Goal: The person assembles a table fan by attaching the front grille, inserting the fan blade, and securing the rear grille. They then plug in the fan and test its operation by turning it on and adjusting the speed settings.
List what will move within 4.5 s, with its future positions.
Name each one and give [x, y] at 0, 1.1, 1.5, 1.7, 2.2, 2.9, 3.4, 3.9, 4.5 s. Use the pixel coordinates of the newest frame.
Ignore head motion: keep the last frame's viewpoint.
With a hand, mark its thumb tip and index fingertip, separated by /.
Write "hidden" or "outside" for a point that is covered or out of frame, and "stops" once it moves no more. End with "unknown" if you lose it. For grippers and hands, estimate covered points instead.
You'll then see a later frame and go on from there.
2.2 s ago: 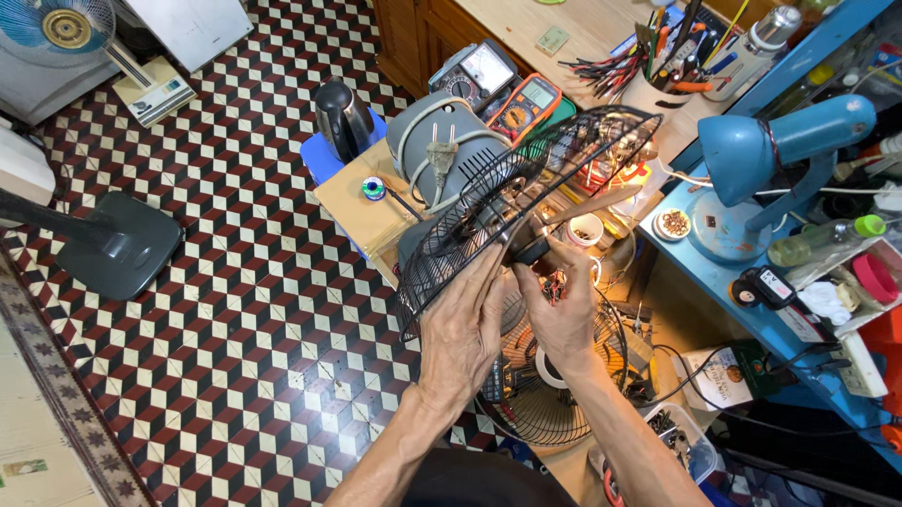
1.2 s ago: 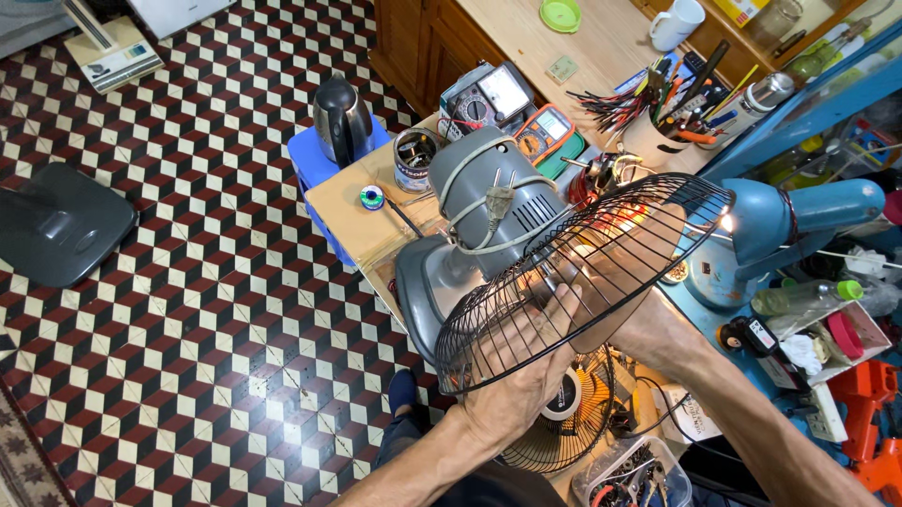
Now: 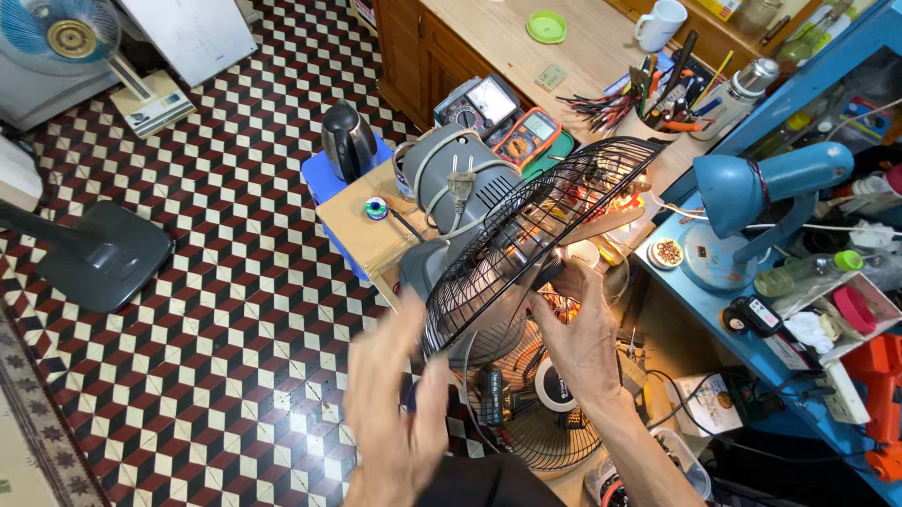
gray table fan: [486, 218] [484, 217] [481, 220] [483, 219] [481, 217] [456, 245] stops
round wire front grille with gray rim: [555, 386] [555, 386] [555, 386] [555, 386] [555, 386] [555, 386] [555, 386] [551, 383] [597, 383]
translucent brown fan blade: [528, 261] [534, 252] [531, 259] [533, 262] [525, 260] [520, 250] [510, 254] stops
left hand: [442, 360]/[418, 310] [487, 323]/[455, 259] [481, 325]/[448, 260] [479, 326]/[447, 261] [471, 326]/[441, 260] [426, 358]/[397, 306] [448, 406]/[442, 393] [482, 373]/[453, 362] [517, 391]/[528, 390]
right hand: [533, 299]/[570, 260] [564, 270]/[544, 287] [581, 279]/[569, 283] [542, 298]/[574, 264] [561, 269]/[537, 292] [564, 271]/[557, 257] [632, 363]/[623, 381] [608, 375]/[602, 383] [640, 382]/[622, 380]

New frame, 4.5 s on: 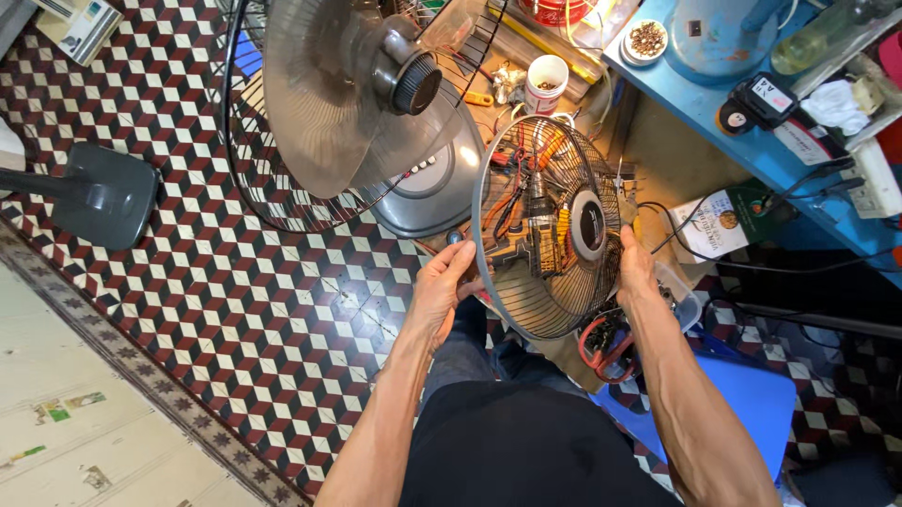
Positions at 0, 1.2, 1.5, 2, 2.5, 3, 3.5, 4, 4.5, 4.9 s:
gray table fan: [359, 92] [318, 17] [327, 22] [335, 26] [350, 63] stops
round wire front grille with gray rim: [557, 225] [484, 237] [484, 237] [484, 237] [484, 237] [511, 235] [549, 222] [572, 229] [573, 263] [575, 262]
translucent brown fan blade: [378, 73] [402, 73] [402, 73] [404, 71] [387, 69] stops
left hand: [467, 248]/[483, 247] [271, 161]/[223, 93] [271, 164]/[250, 103] [273, 167]/[251, 109] [243, 229]/[210, 188] [419, 273]/[430, 265] [490, 256]/[494, 229] [505, 236]/[511, 201] [421, 241]/[441, 208] [426, 236]/[446, 207]
right hand: [625, 218]/[609, 220] [423, 120]/[453, 70] [425, 124]/[450, 74] [425, 126]/[449, 75] [460, 81]/[450, 121] [570, 240]/[587, 230] [620, 237]/[604, 234] [666, 244]/[654, 241] [693, 230]/[662, 229] [702, 231]/[670, 233]

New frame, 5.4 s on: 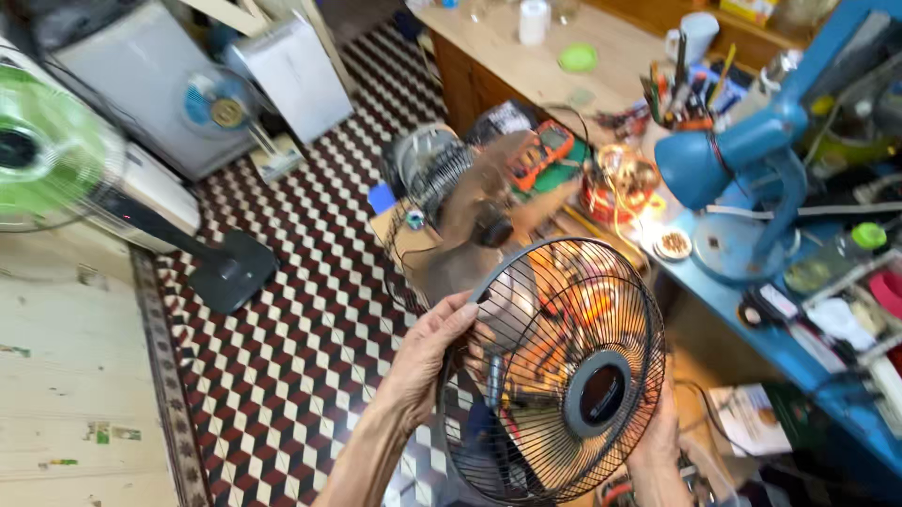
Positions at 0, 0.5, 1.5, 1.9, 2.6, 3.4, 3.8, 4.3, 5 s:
gray table fan: [451, 204] [451, 204] [451, 204] [451, 204] [451, 204] [467, 212] [457, 199] [462, 201] [490, 217]
round wire front grille with gray rim: [564, 377] [528, 217] [498, 223] [498, 223] [501, 233] [500, 225] [500, 224] [517, 226] [551, 259]
left hand: [470, 310]/[482, 291] [471, 108]/[478, 93] [461, 149]/[467, 133] [457, 150]/[463, 129] [462, 161]/[470, 133] [457, 168]/[465, 137] [372, 268]/[362, 241] [371, 289]/[366, 270] [377, 312]/[390, 290]
right hand: [668, 376]/[639, 362] [619, 248]/[585, 230] [544, 243]/[527, 233] [549, 251]/[520, 234] [574, 224]/[539, 206] [606, 167]/[587, 164] [613, 166]/[594, 167] [626, 175]/[605, 167] [622, 195]/[607, 187]

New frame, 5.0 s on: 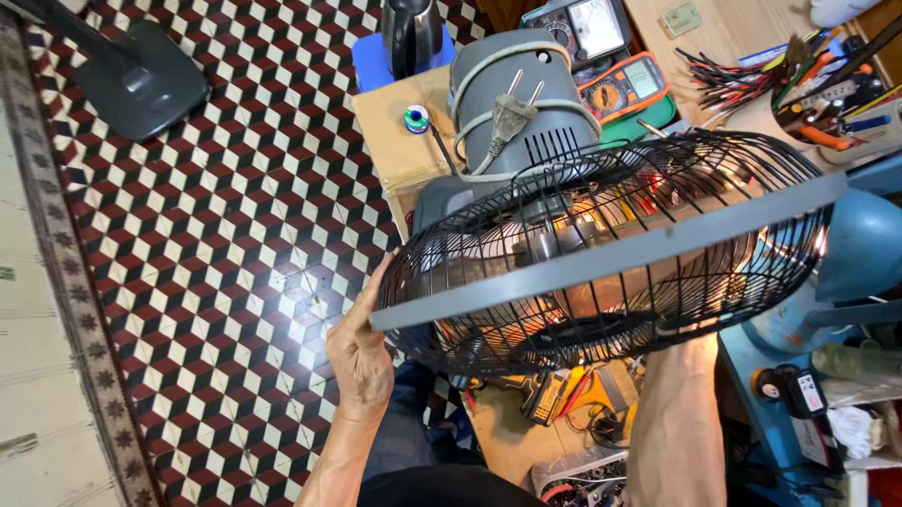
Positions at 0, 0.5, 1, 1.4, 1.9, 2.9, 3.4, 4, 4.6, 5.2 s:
gray table fan: [543, 190] [529, 186] [531, 190] [535, 191] [547, 176] [549, 173] [532, 194] [505, 193] [475, 160] [476, 147]
round wire front grille with gray rim: [606, 282] [579, 301] [593, 303] [618, 304] [616, 269] [623, 252] [622, 331] [589, 330] [503, 270] [496, 244]
left hand: [369, 327]/[384, 264] [363, 333]/[381, 268] [369, 335]/[387, 275] [393, 355]/[386, 276] [374, 330]/[386, 258] [463, 315]/[461, 299] [448, 315]/[451, 290] [443, 314]/[444, 286] [402, 326]/[403, 294] [411, 336]/[408, 297]
right hand: [716, 215]/[701, 194] [632, 252]/[619, 234] [599, 247]/[587, 232] [560, 240]/[549, 227] [501, 257]/[490, 244] [515, 266]/[504, 253] [501, 278]/[490, 266] [503, 279]/[494, 267] [507, 274]/[498, 262] [489, 264]/[480, 253]

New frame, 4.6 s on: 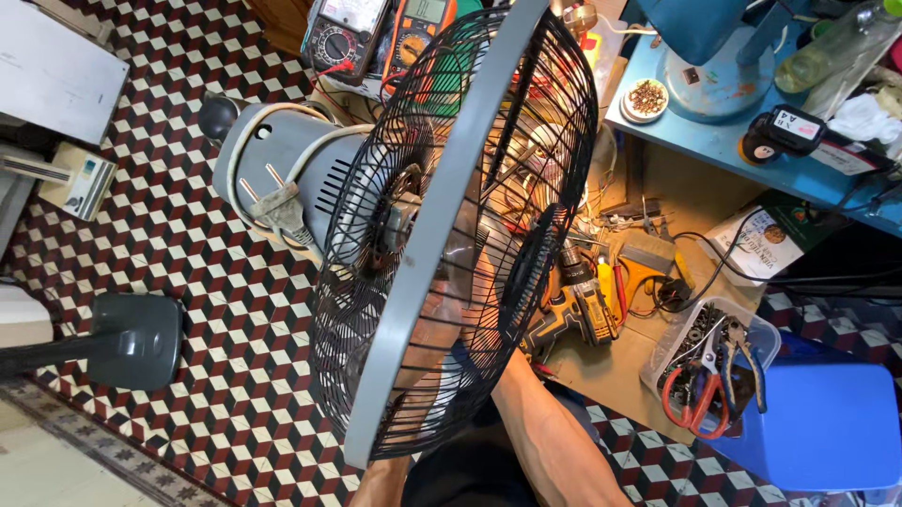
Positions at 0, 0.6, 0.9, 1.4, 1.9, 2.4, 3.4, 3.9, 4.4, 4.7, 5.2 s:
gray table fan: [359, 204] [351, 195] [338, 200] [364, 202] [360, 208] [353, 209] [375, 202] [383, 197] [361, 233] [377, 231] [389, 223]
round wire front grille with gray rim: [479, 246] [458, 230] [422, 236] [449, 243] [451, 249] [468, 246] [472, 272] [464, 288] [441, 322] stops
gray power cord with plug: [279, 208] [279, 208] [279, 208] [279, 208] [279, 208] [279, 208] [279, 208] [279, 208] [281, 198] [267, 244] [319, 285]
left hand: [426, 375]/[411, 346] [441, 374]/[418, 343] [324, 377]/[275, 331] [470, 292]/[367, 101] [442, 323]/[350, 133] [450, 319]/[361, 144] [350, 400]/[302, 324] [322, 409]/[313, 322] [323, 203]/[284, 153] [304, 256]/[299, 216] [331, 294]/[329, 260]
right hand: [475, 255]/[460, 252] [454, 262]/[439, 260] [449, 262]/[434, 259] [443, 258]/[428, 255] [473, 254]/[459, 249] [467, 251]/[450, 239] [606, 47]/[544, 44] [571, 6]/[515, 23] [682, 200]/[669, 187] [610, 331]/[605, 320] [353, 348]/[391, 300]

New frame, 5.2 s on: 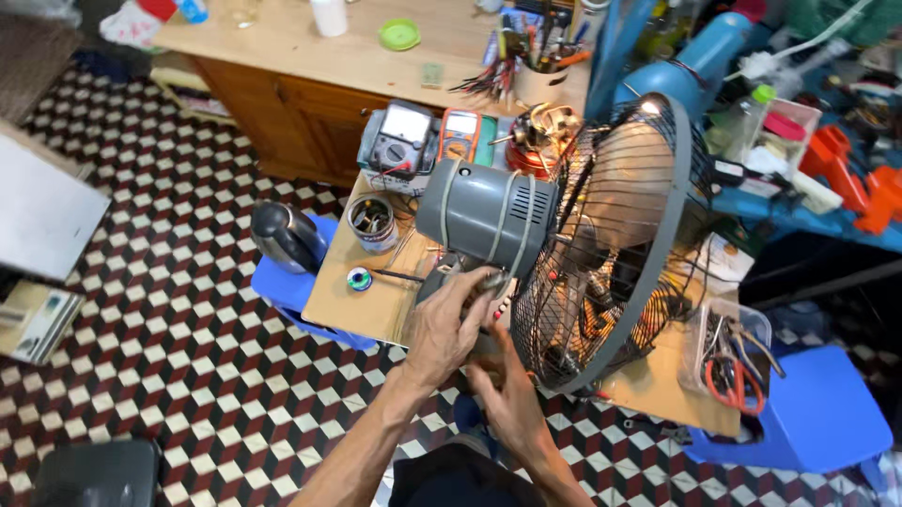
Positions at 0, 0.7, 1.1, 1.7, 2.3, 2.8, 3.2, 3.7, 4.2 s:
gray power cord with plug: [493, 286] [420, 312] [382, 285] [468, 276] [548, 413] outside outside outside outside
left hand: [490, 299]/[488, 272] [405, 247]/[410, 236] [523, 210]/[554, 173] [438, 182]/[458, 167] [379, 379]/[383, 373] outside outside [596, 438]/[591, 429] [678, 393]/[679, 386]
right hand: [476, 370]/[496, 326] [447, 331]/[445, 322] [383, 296]/[396, 278] [460, 301]/[464, 301] [529, 428]/[532, 429] outside outside outside outside

